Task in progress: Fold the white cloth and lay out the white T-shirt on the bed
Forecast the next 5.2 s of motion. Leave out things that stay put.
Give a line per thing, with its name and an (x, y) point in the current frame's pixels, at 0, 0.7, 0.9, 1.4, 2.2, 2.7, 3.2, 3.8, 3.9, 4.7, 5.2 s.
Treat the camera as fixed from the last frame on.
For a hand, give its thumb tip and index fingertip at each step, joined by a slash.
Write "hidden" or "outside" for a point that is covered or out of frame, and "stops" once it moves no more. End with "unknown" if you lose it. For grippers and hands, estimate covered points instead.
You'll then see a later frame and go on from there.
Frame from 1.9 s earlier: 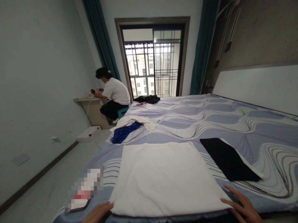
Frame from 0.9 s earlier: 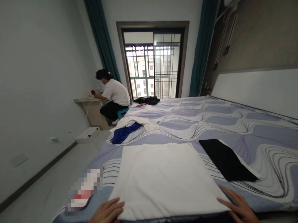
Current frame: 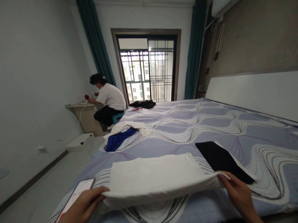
white cloth: (161, 183) (156, 175) (156, 174) (158, 173) (156, 172) (156, 187) (160, 200) stops
left hand: (102, 200)/(107, 194) (120, 161)/(119, 160) (120, 159)/(119, 159) (136, 159)/(136, 153) (115, 182)/(111, 185) (107, 197)/(106, 199) unknown
right hand: (219, 177)/(216, 175) (191, 155)/(191, 150) (191, 154)/(191, 149) (183, 154)/(185, 148) (199, 173)/(201, 174) (208, 184)/(209, 189) (213, 191)/(215, 191) (203, 183)/(204, 188) (201, 182)/(203, 190) unknown

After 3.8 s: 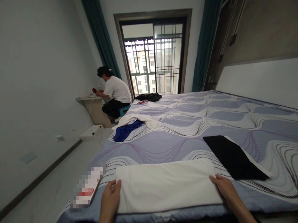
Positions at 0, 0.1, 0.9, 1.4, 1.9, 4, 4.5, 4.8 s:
white cloth: (166, 186) (166, 187) (166, 187) (166, 186) (166, 186) (187, 181) (159, 177) (162, 177)
left hand: (120, 179)/(120, 183) (123, 179)/(122, 183) (123, 167)/(123, 173) (136, 165)/(130, 158) (137, 167)/(136, 159) (165, 170)/(166, 172) (134, 173)/(134, 170) (134, 172)/(135, 169)

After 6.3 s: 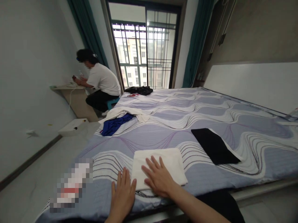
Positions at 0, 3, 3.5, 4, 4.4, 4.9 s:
white cloth: (158, 168) (247, 157) (220, 151) (218, 150) (216, 147) (216, 147)
left hand: (132, 183)/(127, 172) (241, 162)/(237, 163) (219, 153)/(221, 157) (219, 154)/(220, 158) (209, 152)/(216, 163) (201, 134)/(196, 128)
right hand: (147, 181)/(143, 165) (238, 125)/(236, 125) (200, 127)/(199, 128) (197, 129)/(197, 129) (206, 137)/(205, 131) (212, 137)/(214, 132)

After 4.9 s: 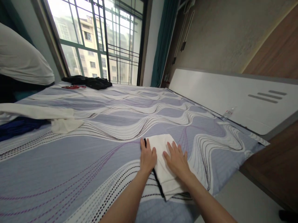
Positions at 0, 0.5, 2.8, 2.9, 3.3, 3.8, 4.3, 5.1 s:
white printed T-shirt: (37, 113) (37, 113) outside outside outside outside outside outside
left hand: (153, 147)/(147, 138) (152, 147)/(148, 140) outside outside outside outside unknown
right hand: (164, 152)/(168, 143) (159, 157)/(163, 146) unknown

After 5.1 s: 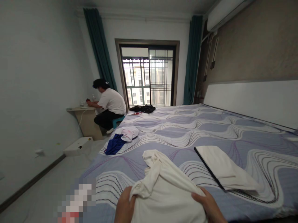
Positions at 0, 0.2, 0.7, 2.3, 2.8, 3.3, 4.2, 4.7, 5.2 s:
white printed T-shirt: (165, 192) (153, 195) (149, 196) (164, 194) (178, 208) (172, 200) (157, 191) (157, 167) (157, 163)
left hand: (136, 191)/(138, 191) (115, 191)/(115, 192) (129, 192)/(128, 186) (135, 188)/(135, 189) (163, 205)/(161, 193) (137, 217)/(135, 215) (127, 169)/(129, 171) (138, 141)/(135, 143) (139, 135)/(137, 135)
right hand: (194, 195)/(191, 191) (195, 214)/(196, 211) (170, 181)/(170, 173) (163, 201)/(164, 205) unknown

